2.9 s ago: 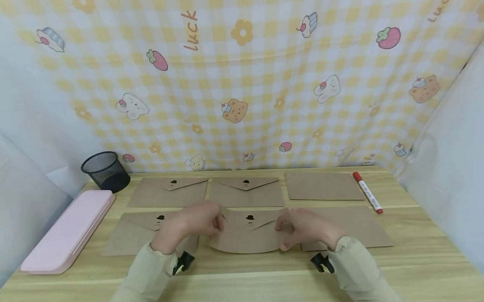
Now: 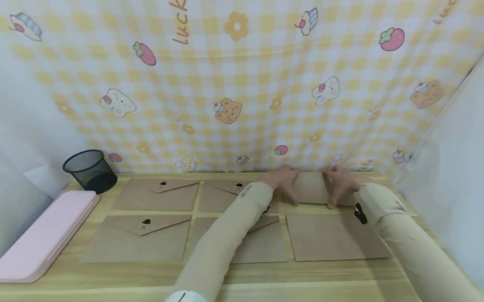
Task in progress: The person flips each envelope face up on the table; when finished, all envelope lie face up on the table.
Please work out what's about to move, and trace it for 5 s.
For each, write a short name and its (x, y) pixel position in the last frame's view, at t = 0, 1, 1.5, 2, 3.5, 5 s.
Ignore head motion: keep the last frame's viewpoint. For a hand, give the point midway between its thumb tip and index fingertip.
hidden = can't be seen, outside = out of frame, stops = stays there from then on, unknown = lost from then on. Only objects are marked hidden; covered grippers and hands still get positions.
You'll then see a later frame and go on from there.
brown paper envelope: (312, 188) (252, 213) (240, 218) (240, 217) (285, 184) (317, 193)
left hand: (298, 187) (215, 211) (198, 209) (198, 212) (247, 183) (284, 185)
right hand: (324, 189) (300, 227) (272, 240) (270, 230) (317, 181) (346, 187)

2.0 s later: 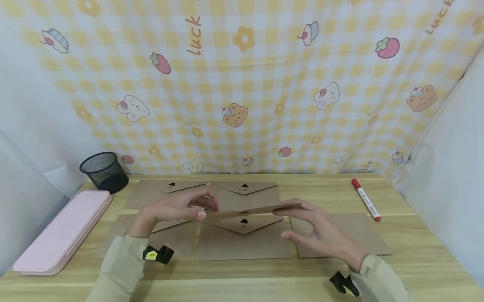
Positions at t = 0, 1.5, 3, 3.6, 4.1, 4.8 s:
brown paper envelope: (250, 211) (290, 183) (323, 191) (327, 195) stops
left hand: (209, 209) (253, 182) (288, 185) (306, 216) (318, 241) (318, 240)
right hand: (276, 224) (320, 180) (348, 186) (343, 218) (334, 236) (338, 239)

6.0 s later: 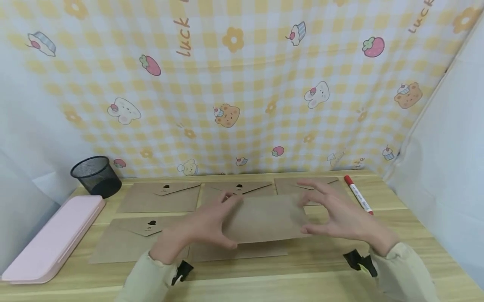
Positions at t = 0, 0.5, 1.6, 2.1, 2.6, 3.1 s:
brown paper envelope: (266, 218) (243, 199) (256, 194) (260, 187) (292, 203) (324, 225)
left hand: (238, 221) (215, 207) (202, 185) (212, 180) (254, 211) (287, 232)
right hand: (298, 222) (296, 232) (298, 197) (299, 192) (324, 201) (354, 216)

